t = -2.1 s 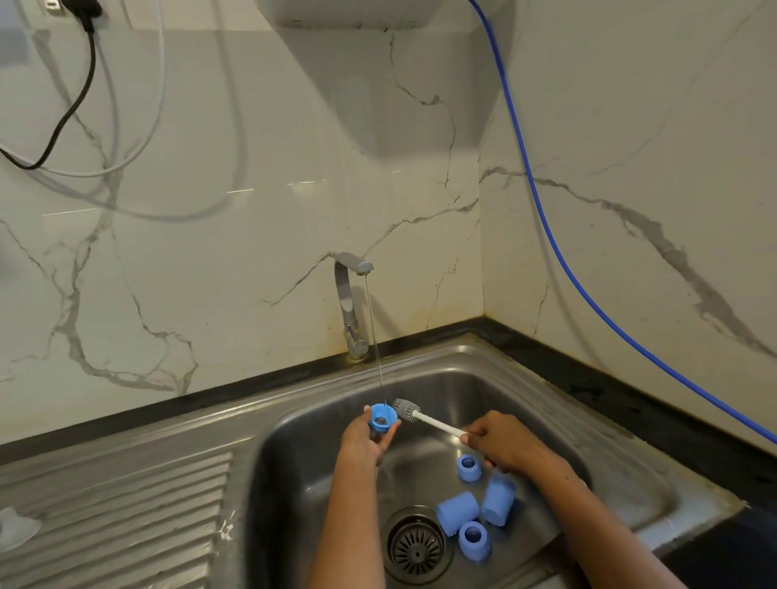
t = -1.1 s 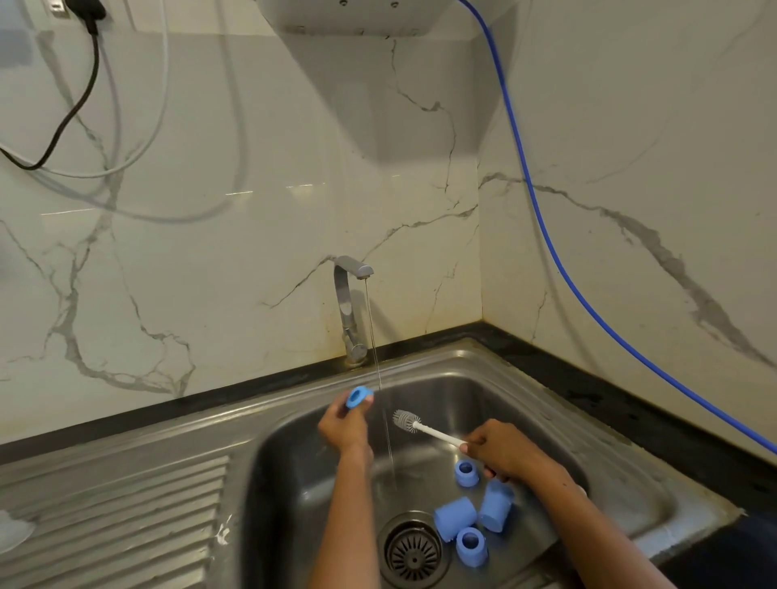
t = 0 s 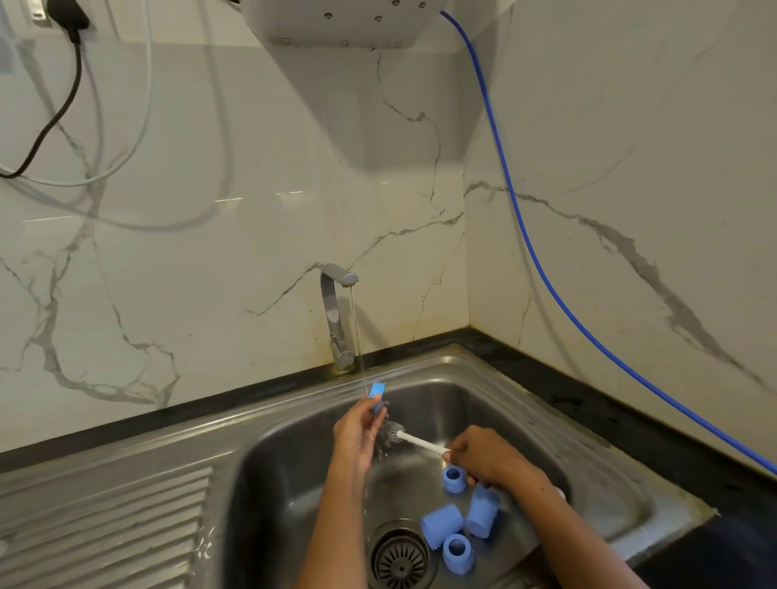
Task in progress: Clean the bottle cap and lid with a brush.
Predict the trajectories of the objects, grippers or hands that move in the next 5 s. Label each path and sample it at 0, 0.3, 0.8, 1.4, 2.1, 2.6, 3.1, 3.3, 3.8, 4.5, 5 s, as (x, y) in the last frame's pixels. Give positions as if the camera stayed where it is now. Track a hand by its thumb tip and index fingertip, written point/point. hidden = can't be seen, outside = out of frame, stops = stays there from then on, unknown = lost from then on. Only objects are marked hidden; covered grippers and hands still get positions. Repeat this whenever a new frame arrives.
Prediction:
white bottle brush with grey head: (433, 448) (430, 457) (415, 464) (416, 475) (400, 461) (284, 474) (296, 466) (297, 464) (348, 438) (464, 421) (462, 425)
sky-blue bottle ring: (378, 393) (378, 414) (297, 416) (311, 530) (319, 469) (91, 501) (77, 522) (87, 518) (74, 526) stops
left hand: (380, 401)/(378, 395) (388, 416)/(378, 417) (289, 421)/(298, 431) (320, 533)/(309, 509) (328, 490)/(311, 466) (89, 517)/(64, 511) (75, 534)/(50, 530) (84, 528)/(55, 524) (160, 477)/(144, 466) (453, 475)/(445, 458) (451, 479)/(445, 473)
right hand: (445, 451)/(454, 468) (442, 459)/(456, 477) (433, 466)/(434, 478) (432, 475)/(444, 492) (412, 466)/(413, 469) (296, 485)/(303, 504) (306, 476)/(315, 491) (307, 474)/(315, 489) (359, 446)/(361, 447) (476, 424)/(478, 427) (478, 426)/(477, 430)

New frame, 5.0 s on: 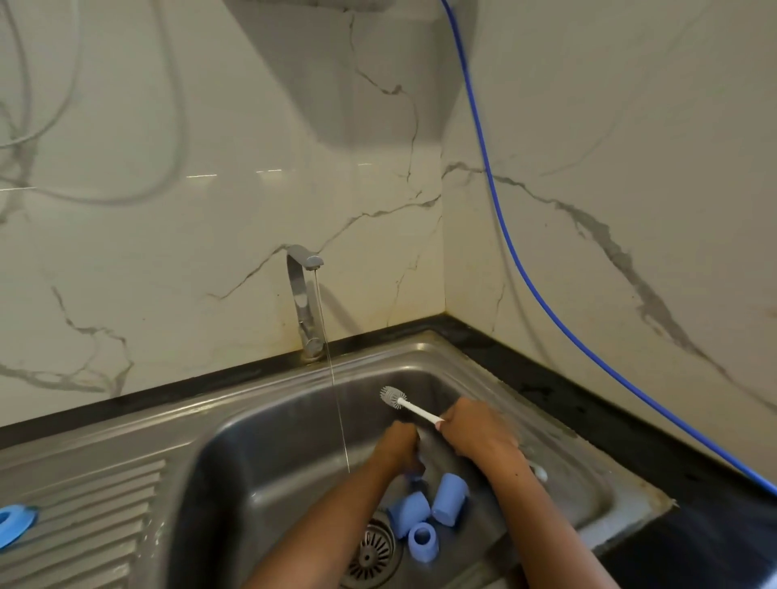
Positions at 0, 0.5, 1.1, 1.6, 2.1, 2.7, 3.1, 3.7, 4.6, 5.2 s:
white bottle brush with grey head: (429, 417) (398, 429) (331, 471) (329, 464) (329, 452) (328, 453) (339, 446) (323, 450) stops
periwinkle bottle ring: (415, 471) (298, 437) (241, 450) (260, 441) (255, 424) (248, 431) (252, 419) (253, 426) (250, 418) (257, 432)
left hand: (418, 469)/(413, 463) (300, 422)/(300, 426) (238, 432)/(239, 450) (261, 426)/(268, 441) (247, 411)/(259, 422) (244, 412)/(251, 426) (244, 406)/(254, 417) (246, 412)/(259, 423) (235, 409)/(255, 414) (254, 417)/(262, 425)
right hand: (444, 417)/(445, 421) (415, 432)/(417, 446) (348, 478)/(333, 467) (345, 465)/(335, 468) (347, 460)/(333, 454) (346, 464)/(331, 446) (357, 450)/(343, 452) (339, 461)/(331, 455) (343, 445)/(331, 458) (342, 451)/(335, 447)

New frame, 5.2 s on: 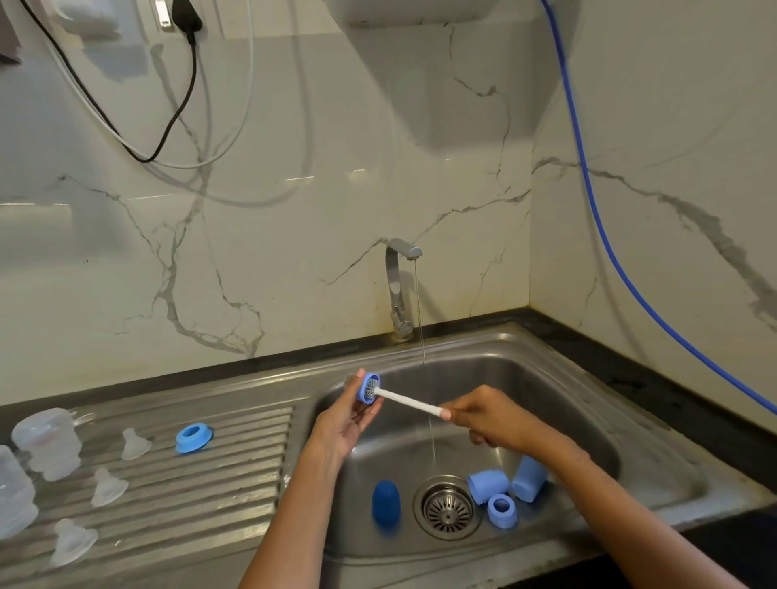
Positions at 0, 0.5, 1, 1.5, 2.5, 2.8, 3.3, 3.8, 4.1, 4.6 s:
white bottle brush with grey head: (426, 408) (444, 386) (434, 400) (425, 390) (424, 393) (422, 399) (431, 395) stops
periwinkle bottle ring: (369, 387) (338, 378) (352, 376) (375, 375) (354, 369) (350, 375) (360, 372) (361, 382) stops
left hand: (367, 375)/(372, 383) (336, 373)/(338, 376) (348, 371)/(345, 373) (375, 369)/(368, 367) (346, 365)/(352, 366) (348, 366)/(354, 361) (360, 369)/(365, 365) (366, 374)/(371, 372) (370, 376)/(373, 376) (369, 372)/(373, 383)
right hand: (440, 409)/(432, 407) (459, 395)/(446, 389) (446, 403)/(436, 405) (442, 396)/(429, 395) (438, 397)/(425, 396) (437, 403)/(424, 404) (445, 397)/(435, 400) (441, 404)/(434, 416) stops

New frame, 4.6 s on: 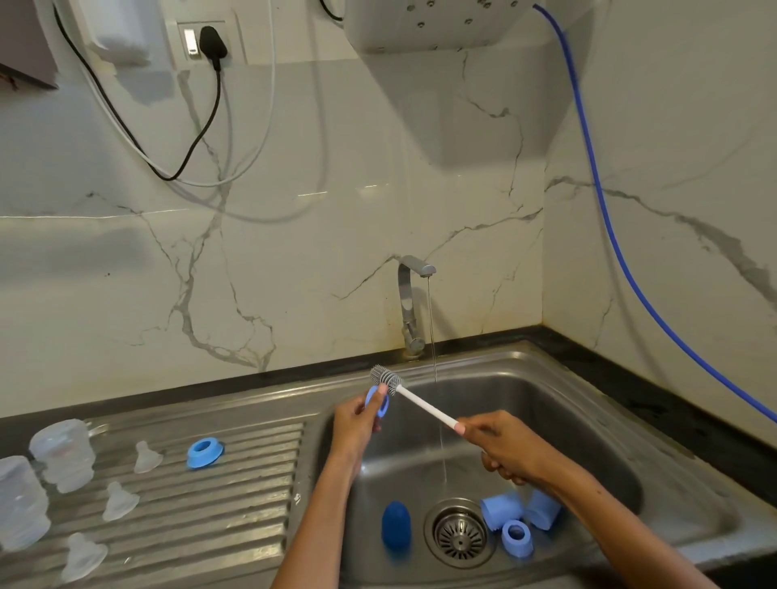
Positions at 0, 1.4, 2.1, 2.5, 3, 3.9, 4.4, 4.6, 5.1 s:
white bottle brush with grey head: (442, 417) (428, 417) (455, 416) (463, 423) (446, 425) (488, 416) (505, 410) (511, 410) (504, 416)
periwinkle bottle ring: (378, 400) (360, 386) (370, 398) (370, 407) (371, 397) (368, 408) (432, 392) (444, 378) (434, 370)
left hand: (380, 388)/(384, 399) (359, 378)/(370, 380) (391, 405)/(371, 391) (377, 399)/(382, 395) (379, 387)/(387, 390) (362, 393)/(375, 399) (429, 389)/(434, 383) (440, 371)/(456, 372) (425, 366)/(436, 362)
right hand: (455, 422)/(449, 430) (442, 422)/(430, 420) (469, 419)/(462, 430) (482, 426)/(470, 437) (458, 429)/(451, 422) (500, 417)/(511, 442) (519, 413)/(522, 429) (524, 411)/(525, 429) (516, 420)/(521, 442)

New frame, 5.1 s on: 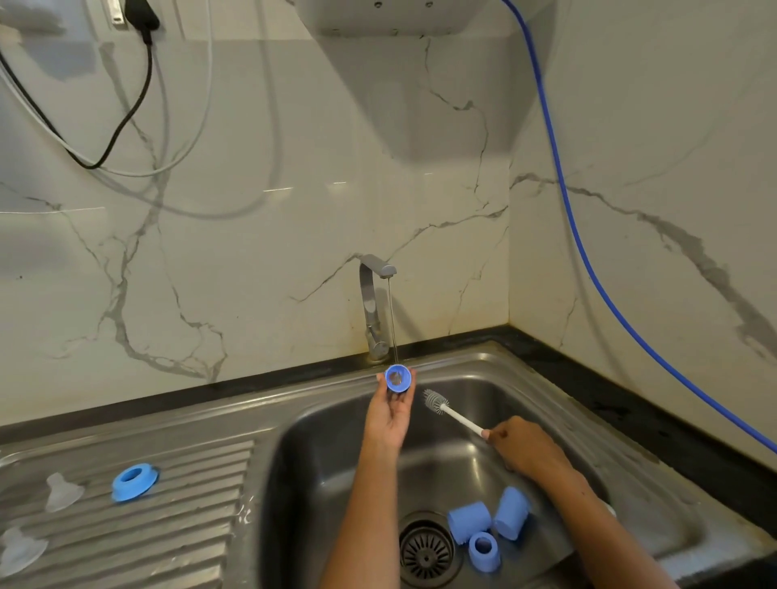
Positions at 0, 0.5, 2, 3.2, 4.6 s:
white bottle brush with grey head: (471, 425) (471, 430) (469, 432) (449, 462) (435, 459)
periwinkle bottle ring: (398, 378) (401, 409) (385, 376) (375, 456) (359, 473)
left hand: (389, 374)/(400, 370) (397, 400)/(406, 406) (379, 377)/(387, 367) (392, 452)/(377, 449) (369, 479)/(348, 438)
right hand: (483, 429)/(488, 452) (484, 431)/(491, 454) (480, 435)/(493, 460) (463, 462)/(485, 481) (449, 459)/(464, 479)

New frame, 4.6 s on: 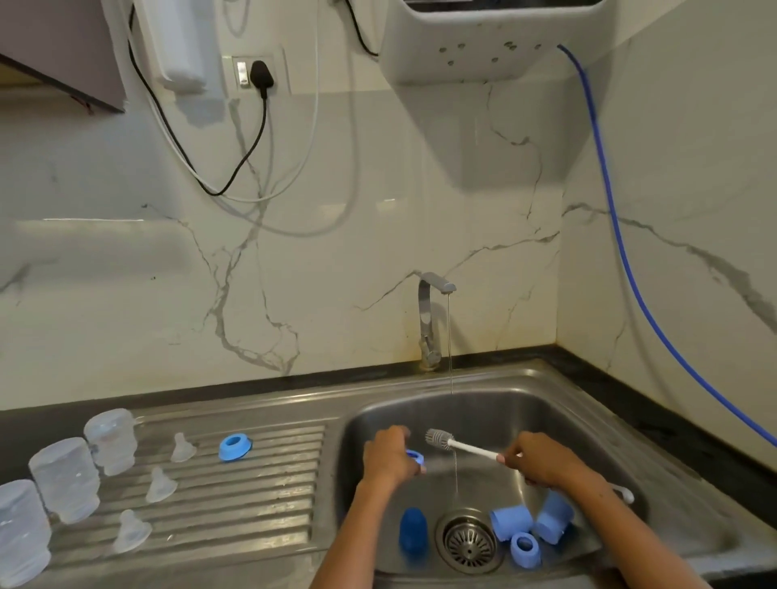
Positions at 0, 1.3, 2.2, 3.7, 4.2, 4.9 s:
white bottle brush with grey head: (483, 452) (416, 436) (533, 427) (483, 442) (446, 437) (445, 429)
periwinkle bottle ring: (414, 458) (216, 469) (215, 475) stops
periwinkle bottle ring: (524, 550) (524, 550) (524, 550) (381, 426) (383, 421) (383, 404)
left hand: (424, 463)/(405, 426) (238, 463)/(205, 449) (517, 523)/(531, 505) (381, 416)/(389, 437) (385, 412)/(384, 423) (384, 400)/(387, 405)
right hand: (496, 453)/(509, 472) (426, 442)/(434, 464) (543, 428)/(555, 440) (501, 447)/(502, 462) (462, 442)/(453, 425) (460, 443)/(441, 418)

